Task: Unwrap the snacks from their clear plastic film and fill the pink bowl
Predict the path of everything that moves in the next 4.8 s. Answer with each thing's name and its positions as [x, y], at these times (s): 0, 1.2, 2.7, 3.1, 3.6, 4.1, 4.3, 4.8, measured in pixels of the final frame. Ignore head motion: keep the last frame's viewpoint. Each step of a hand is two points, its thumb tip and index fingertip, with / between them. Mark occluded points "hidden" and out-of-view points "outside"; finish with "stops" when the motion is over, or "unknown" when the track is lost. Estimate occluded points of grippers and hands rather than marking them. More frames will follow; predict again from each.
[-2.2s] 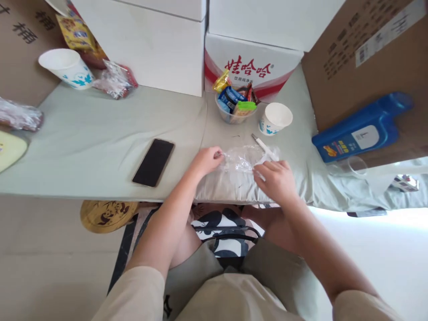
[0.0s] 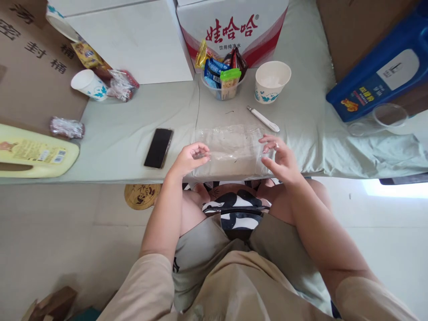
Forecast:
empty clear plastic film: [233, 149] [233, 153] [229, 157] [233, 151] [234, 145] [236, 148] [234, 145] [234, 139]
left hand: [210, 160]/[207, 153] [198, 140]/[199, 142] [214, 149]/[220, 144] [225, 146]/[227, 142] [222, 139]/[222, 140] [220, 142]/[222, 139] [224, 139]/[221, 124] [224, 136]/[225, 133]
right hand: [260, 155]/[263, 157] [268, 140]/[264, 138] [231, 150]/[241, 156] [234, 150]/[241, 151] [247, 135]/[245, 141] [246, 136]/[246, 124] [244, 136]/[247, 125] [242, 135]/[246, 136]

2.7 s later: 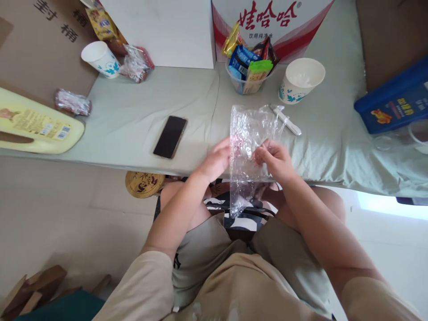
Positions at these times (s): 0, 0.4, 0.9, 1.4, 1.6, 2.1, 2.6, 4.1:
empty clear plastic film: [250, 153] [254, 147] [257, 141] [255, 145] [254, 141] [256, 134] [260, 136] [249, 132]
left hand: [235, 143]/[240, 137] [246, 140]/[248, 137] [245, 132]/[243, 134] [240, 136]/[242, 133] [245, 133]/[243, 117] [246, 130]/[246, 127] [244, 130]/[239, 129] [257, 122]/[245, 123]
right hand: [256, 145]/[263, 153] [256, 146]/[261, 148] [272, 132]/[269, 138] [269, 133]/[270, 120] [267, 133]/[271, 121] [267, 130]/[269, 133] [282, 125]/[276, 133] [296, 128]/[291, 117]

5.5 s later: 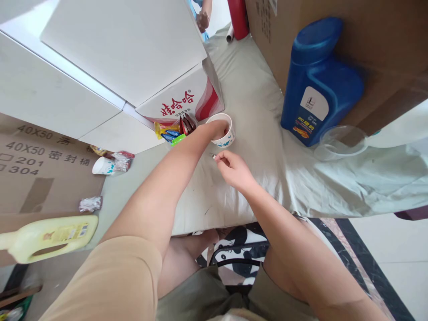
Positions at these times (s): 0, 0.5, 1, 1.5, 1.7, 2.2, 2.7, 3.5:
film-wrapped bundle of red-brown snacks: [122, 161] [122, 161] [122, 161] [122, 162] [122, 163] [144, 182] [200, 193] [193, 177]
white utility knife: [219, 159] [219, 162] [228, 167] stops
left hand: [226, 130]/[227, 127] [173, 145]/[169, 150] [144, 182]/[145, 185] [132, 169]/[119, 163] [131, 171]/[123, 167] [147, 193]/[143, 186] [196, 197]/[190, 186] [191, 183]/[193, 178]
right hand: [219, 164]/[215, 164] [210, 171]/[226, 180] [197, 199]/[199, 201] [196, 199]/[199, 202] [196, 199]/[200, 202] [198, 201]/[196, 200] [211, 185]/[205, 178] [199, 192]/[194, 194]

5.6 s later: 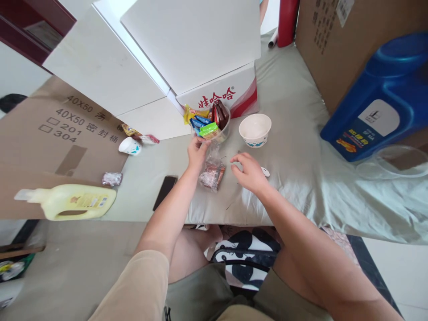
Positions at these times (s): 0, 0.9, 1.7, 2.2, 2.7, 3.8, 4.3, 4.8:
clear plastic tub of snacks: [211, 124] [304, 78] [284, 94] [280, 96] [268, 62] stops
gold snack packet: [188, 114] [280, 61] [266, 82] [265, 84] hidden hidden hidden hidden
pink plastic bowl: hidden hidden hidden hidden hidden [113, 149] [130, 142] [123, 158]
white paper cup with blue pattern: [130, 147] [130, 147] [130, 147] [130, 147] [130, 147] [130, 147] [130, 147] [122, 169]
white paper cup with blue pattern: [118, 117] [118, 117] [118, 117] [118, 117] [118, 117] [118, 117] [118, 117] [108, 130]
pile of assorted wrapped snacks: [130, 131] [130, 131] [130, 131] [130, 131] [130, 131] [130, 131] [130, 131] [121, 146]
left hand: [210, 140]/[203, 143] [301, 89]/[295, 94] [230, 193]/[232, 211] [219, 211]/[220, 218] [208, 198]/[213, 208] [180, 197]/[178, 194] unknown
right hand: [233, 167]/[229, 164] [297, 144]/[298, 131] [289, 155]/[287, 152] [282, 122]/[284, 116] [267, 103]/[270, 102] [140, 154]/[139, 156] [134, 144]/[137, 140] [129, 158]/[134, 158]

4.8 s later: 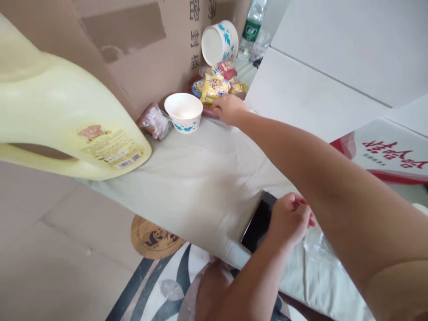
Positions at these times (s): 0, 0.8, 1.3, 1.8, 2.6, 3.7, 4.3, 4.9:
film-wrapped bundle of red-brown snacks: [350, 236] [350, 236] [350, 236] [350, 236] [355, 238] [377, 261] [370, 242] [352, 237]
pink plastic bowl: [215, 105] [270, 123] [279, 103] [417, 99] [350, 169] [345, 168] stops
white paper cup with blue pattern: [184, 113] [198, 142] stops
white paper cup with blue pattern: [219, 44] [205, 89] stops
pile of assorted wrapped snacks: [218, 85] [274, 109] [278, 129] [255, 144] stops
left hand: [309, 213]/[308, 211] [328, 216]/[330, 216] [350, 224]/[358, 227] [349, 221]/[355, 222] [357, 246]/[362, 238] [406, 265]/[398, 248] [386, 270]/[395, 247] [363, 251]/[354, 233]
right hand: [215, 111]/[214, 114] [317, 86]/[300, 100] [313, 82]/[322, 101] outside/[423, 123] [378, 198]/[369, 190] [407, 298]/[392, 275] [412, 286]/[401, 262] [375, 291]/[369, 258]

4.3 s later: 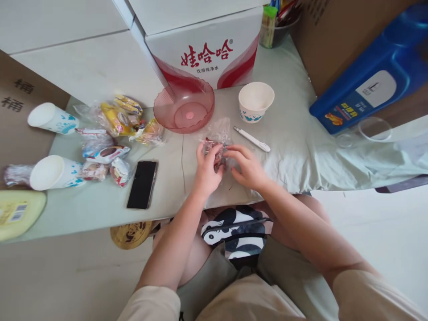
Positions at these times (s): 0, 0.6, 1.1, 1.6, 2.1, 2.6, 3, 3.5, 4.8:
film-wrapped bundle of red-brown snacks: [217, 153] [214, 156] [216, 152] [223, 150] [245, 177] [239, 161] [226, 150] [217, 144] [226, 159]
white utility knife: [252, 139] [252, 139] [252, 139] [252, 139] [252, 139] [252, 139] [252, 139] [252, 139] [265, 142]
left hand: [223, 166]/[221, 147] [210, 164]/[205, 154] [215, 163]/[213, 154] [227, 165]/[219, 142] [244, 199]/[249, 168] [245, 172]/[234, 144] [229, 159]/[216, 139] [223, 150]/[204, 136] [224, 162]/[212, 155]
right hand: [233, 167]/[221, 157] [229, 184]/[214, 166] [228, 164]/[222, 165] [232, 161]/[232, 140] [254, 155]/[240, 151] [248, 153]/[249, 155] [236, 167]/[226, 161] [245, 156]/[239, 154] [272, 148]/[270, 146]

